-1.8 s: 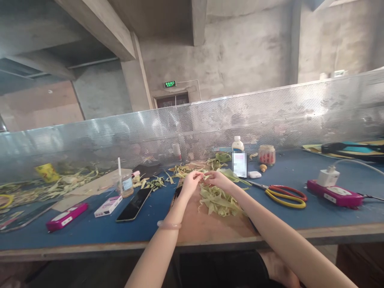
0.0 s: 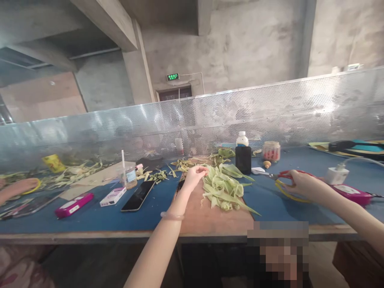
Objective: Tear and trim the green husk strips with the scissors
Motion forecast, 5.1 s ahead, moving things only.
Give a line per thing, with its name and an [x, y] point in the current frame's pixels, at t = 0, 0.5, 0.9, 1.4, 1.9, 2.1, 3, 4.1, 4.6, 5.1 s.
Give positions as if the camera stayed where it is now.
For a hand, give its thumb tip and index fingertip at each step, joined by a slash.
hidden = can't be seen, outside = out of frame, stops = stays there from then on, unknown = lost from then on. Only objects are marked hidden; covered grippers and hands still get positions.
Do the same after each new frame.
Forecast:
scissors with red and yellow handles: [287, 183] [246, 182] [238, 174] [237, 175] [235, 179] [236, 179] [237, 180] [258, 166] [275, 190] [275, 190]
small bunch of green husk strips: [206, 170] [208, 170] [206, 169] [208, 171] [209, 172] [209, 173] [209, 173] [190, 161] [198, 164] [199, 164]
left hand: [206, 172]/[207, 170] [209, 174]/[209, 170] [208, 172]/[207, 169] [210, 175]/[209, 171] [213, 178]/[213, 173] [214, 179]/[214, 173] [214, 179]/[214, 173] [185, 160]/[186, 159] [193, 164]/[193, 161] [195, 164]/[195, 161]
right hand: [281, 183]/[289, 180] [241, 183]/[246, 180] [234, 178]/[237, 182] [232, 180]/[235, 183] [232, 182]/[236, 184] [232, 183]/[236, 184] [231, 182]/[238, 185] [251, 168]/[259, 167] [252, 173]/[252, 172] [216, 179]/[216, 182]

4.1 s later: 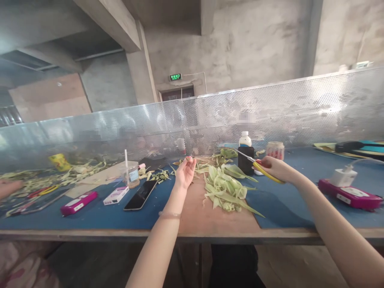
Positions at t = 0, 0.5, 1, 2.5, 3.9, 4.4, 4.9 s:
scissors with red and yellow handles: [262, 167] [280, 192] stops
small bunch of green husk strips: [193, 162] [201, 164] [202, 164] [209, 168] [207, 170] [206, 172] [206, 174]
left hand: [187, 160]/[188, 159] [196, 164]/[196, 161] [197, 165]/[198, 161] [209, 173]/[207, 163] [206, 174]/[207, 166] [207, 176]/[206, 170] [208, 178]/[208, 172]
right hand: [255, 169]/[262, 168] [256, 174]/[255, 173] [219, 180]/[218, 182] [212, 171]/[210, 173] [210, 174]/[206, 171] [211, 177]/[206, 176] [211, 178]/[206, 176]

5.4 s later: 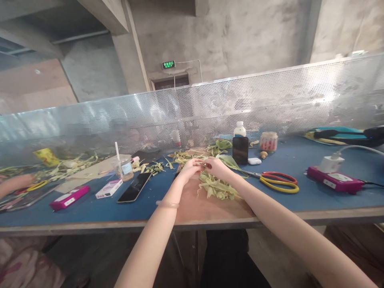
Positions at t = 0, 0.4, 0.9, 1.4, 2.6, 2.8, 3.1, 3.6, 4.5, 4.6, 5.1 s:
small bunch of green husk strips: [203, 165] [203, 164] [204, 163] [203, 164] [209, 162] [208, 162] [199, 156] [202, 156] [205, 158] stops
right hand: [208, 167]/[202, 168] [208, 167]/[204, 166] [209, 166]/[205, 168] [206, 166]/[204, 168] [210, 165]/[208, 166] [210, 164]/[207, 165] [210, 158]/[209, 158] [209, 157]/[209, 156] [209, 160]/[207, 159] stops

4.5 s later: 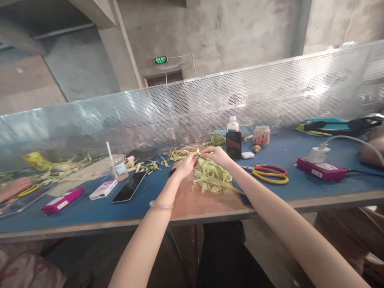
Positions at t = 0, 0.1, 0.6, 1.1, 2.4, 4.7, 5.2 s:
small bunch of green husk strips: [198, 154] [198, 155] [198, 155] [197, 156] [196, 152] [166, 149] [166, 150]
left hand: [198, 157]/[198, 162] [198, 157]/[198, 162] [199, 157]/[199, 162] [201, 160]/[200, 161] [196, 154]/[199, 156] [164, 148]/[167, 150] [164, 149]/[167, 150]

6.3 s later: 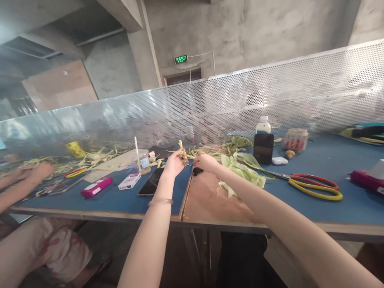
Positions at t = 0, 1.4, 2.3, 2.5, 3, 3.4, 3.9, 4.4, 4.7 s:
scissors with red and yellow handles: [304, 182] [306, 184] [215, 176] [214, 176] [210, 174] [208, 174] stops
small bunch of green husk strips: [182, 154] [192, 158] [187, 157] [186, 157] [187, 155] stops
left hand: [180, 151]/[183, 150] [190, 157]/[192, 156] [185, 156]/[188, 156] [185, 156]/[188, 155] [186, 156]/[187, 155] stops
right hand: [197, 165]/[194, 165] [301, 184]/[309, 182] [211, 165]/[212, 179] [210, 168]/[212, 184] [205, 167]/[206, 180] [204, 165]/[205, 180] stops

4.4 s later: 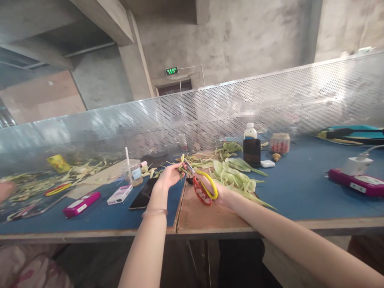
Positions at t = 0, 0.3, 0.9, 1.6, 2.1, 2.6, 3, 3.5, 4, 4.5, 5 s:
scissors with red and yellow handles: [200, 181] [199, 181] [198, 180] [200, 182] [201, 178] [201, 179] [207, 171] [264, 172] [291, 180] stops
small bunch of green husk strips: [182, 165] [183, 165] [184, 165] [183, 165] [184, 165] [185, 165] [180, 162] [181, 159] [197, 158] [214, 157] [217, 159]
right hand: [195, 173]/[198, 187] [195, 173]/[198, 187] [196, 173]/[198, 186] [198, 173]/[197, 189] [198, 173]/[200, 188] [199, 171]/[201, 187] [203, 168]/[204, 181] [258, 174]/[264, 173] [225, 161]/[225, 166] [219, 163]/[219, 166] [221, 161]/[221, 165]

